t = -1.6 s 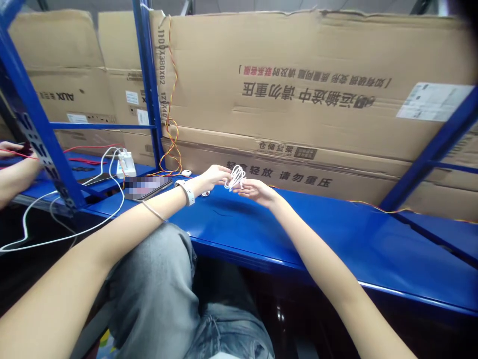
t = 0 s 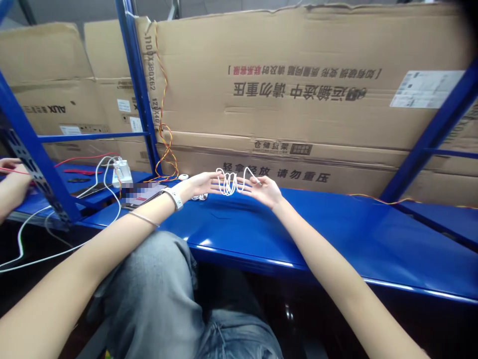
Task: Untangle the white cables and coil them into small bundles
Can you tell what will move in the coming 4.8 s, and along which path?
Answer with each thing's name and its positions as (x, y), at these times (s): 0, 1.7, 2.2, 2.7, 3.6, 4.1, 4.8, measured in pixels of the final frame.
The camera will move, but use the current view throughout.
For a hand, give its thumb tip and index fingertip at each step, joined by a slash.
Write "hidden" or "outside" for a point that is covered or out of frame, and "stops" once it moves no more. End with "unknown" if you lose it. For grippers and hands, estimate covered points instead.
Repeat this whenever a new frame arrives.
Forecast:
white cable: (231, 183) (282, 182) (296, 193) (299, 200) stops
left hand: (224, 175)/(225, 178) (186, 157)/(183, 162) (214, 173)/(214, 180) unknown

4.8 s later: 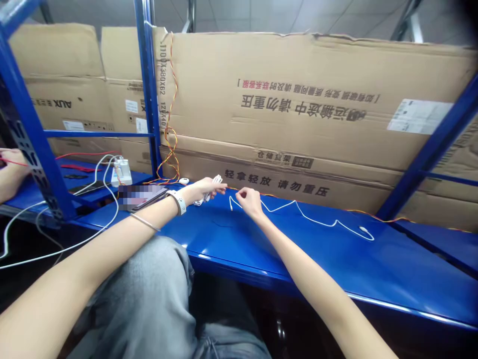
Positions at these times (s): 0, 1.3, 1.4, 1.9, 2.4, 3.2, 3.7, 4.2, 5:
white cable: (211, 188) (224, 187) (224, 190) (216, 205) (219, 204) (224, 202) (233, 202) (251, 198) (265, 202)
black twist tie: (232, 189) (239, 191) (240, 191) (238, 221) (240, 228) (233, 225) (228, 224) stops
left hand: (229, 188)/(223, 191) (239, 187)/(235, 191) (237, 192)/(232, 196) (215, 219)/(213, 214) unknown
right hand: (239, 194)/(236, 198) (243, 190)/(243, 190) (246, 195)/(245, 193) (242, 224)/(241, 220) (237, 225)/(236, 226) (220, 200)/(221, 202) (237, 200)/(238, 202) (278, 184)/(278, 184) (280, 188)/(281, 189)

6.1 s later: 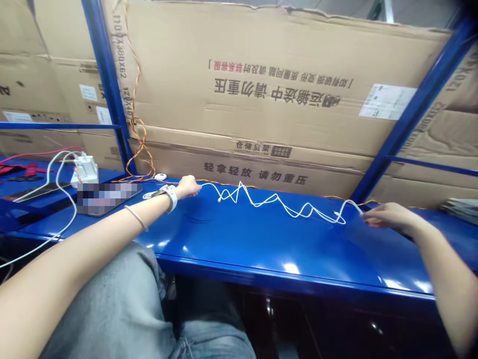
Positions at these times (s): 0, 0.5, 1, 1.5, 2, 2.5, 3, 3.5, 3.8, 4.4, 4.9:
white cable: (275, 197) (279, 223) stops
white cable: hidden hidden (204, 188) (220, 196) (221, 195) (218, 190) (220, 177) (207, 171) (193, 164) (203, 173) (192, 202)
black twist tie: hidden hidden hidden hidden hidden hidden (221, 182) (217, 186) (221, 187) (217, 186) (197, 220)
left hand: (201, 190)/(197, 195) (183, 194)/(180, 191) (207, 187)/(205, 191) (225, 199)/(221, 196) (225, 197)/(228, 191) (227, 190)/(222, 188) (228, 182)/(226, 178) (218, 170)/(211, 167) (209, 167)/(206, 167) (209, 185)/(204, 186) (187, 215)/(189, 206)
right hand: (364, 216)/(367, 217) (334, 201)/(337, 200) (231, 184)/(233, 188) (217, 194)/(220, 199) (220, 192)/(226, 199) (223, 187)/(229, 192) (226, 184)/(230, 189) (226, 183)/(231, 188) (233, 180)/(237, 185) (225, 188)/(231, 195) (208, 217)/(213, 220)

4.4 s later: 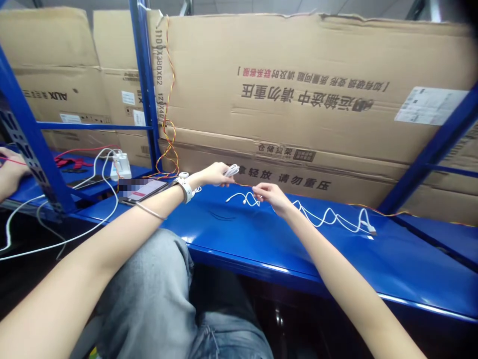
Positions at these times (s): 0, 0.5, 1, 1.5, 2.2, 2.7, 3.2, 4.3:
white cable: (231, 173) (219, 200) (225, 187) (242, 191) (254, 185) (255, 187) (250, 187) (255, 184)
black twist tie: (246, 185) (224, 215) (219, 222) stops
left hand: (235, 184)/(230, 184) (212, 210)/(214, 202) (235, 180)/(231, 188) (240, 174)/(244, 188) (245, 188)/(247, 183) (249, 186)/(244, 183) (243, 183)/(245, 182) (244, 176)/(242, 177)
right hand: (251, 188)/(255, 195) (232, 214)/(236, 218) (235, 202)/(237, 206) (237, 195)/(236, 193) (242, 191)/(243, 188) (243, 193)/(251, 186) (244, 191)/(246, 191) (254, 184)/(251, 189)

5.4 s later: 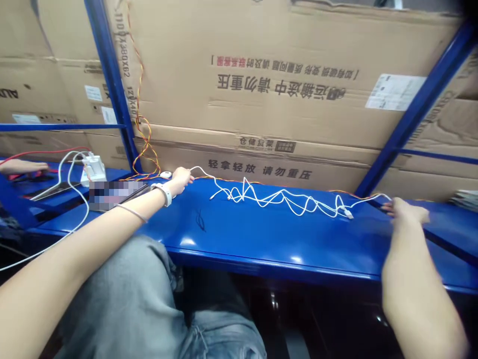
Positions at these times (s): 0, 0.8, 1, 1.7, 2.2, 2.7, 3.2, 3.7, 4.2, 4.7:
white cable: (284, 195) (270, 203) stops
white cable: hidden hidden hidden (226, 179) (236, 185) (236, 186) (211, 169) (225, 180) (207, 179) (200, 197)
black twist tie: hidden hidden hidden hidden hidden hidden (252, 182) (247, 183) (231, 187) (208, 222)
left hand: (191, 172)/(195, 176) (185, 186)/(180, 182) unknown

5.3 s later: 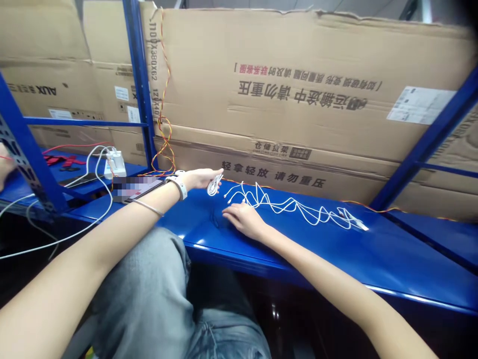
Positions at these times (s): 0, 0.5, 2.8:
white cable: (215, 184) (238, 195) (291, 202)
right hand: (225, 214)/(223, 215) (233, 200)/(236, 198) (383, 204)/(390, 216)

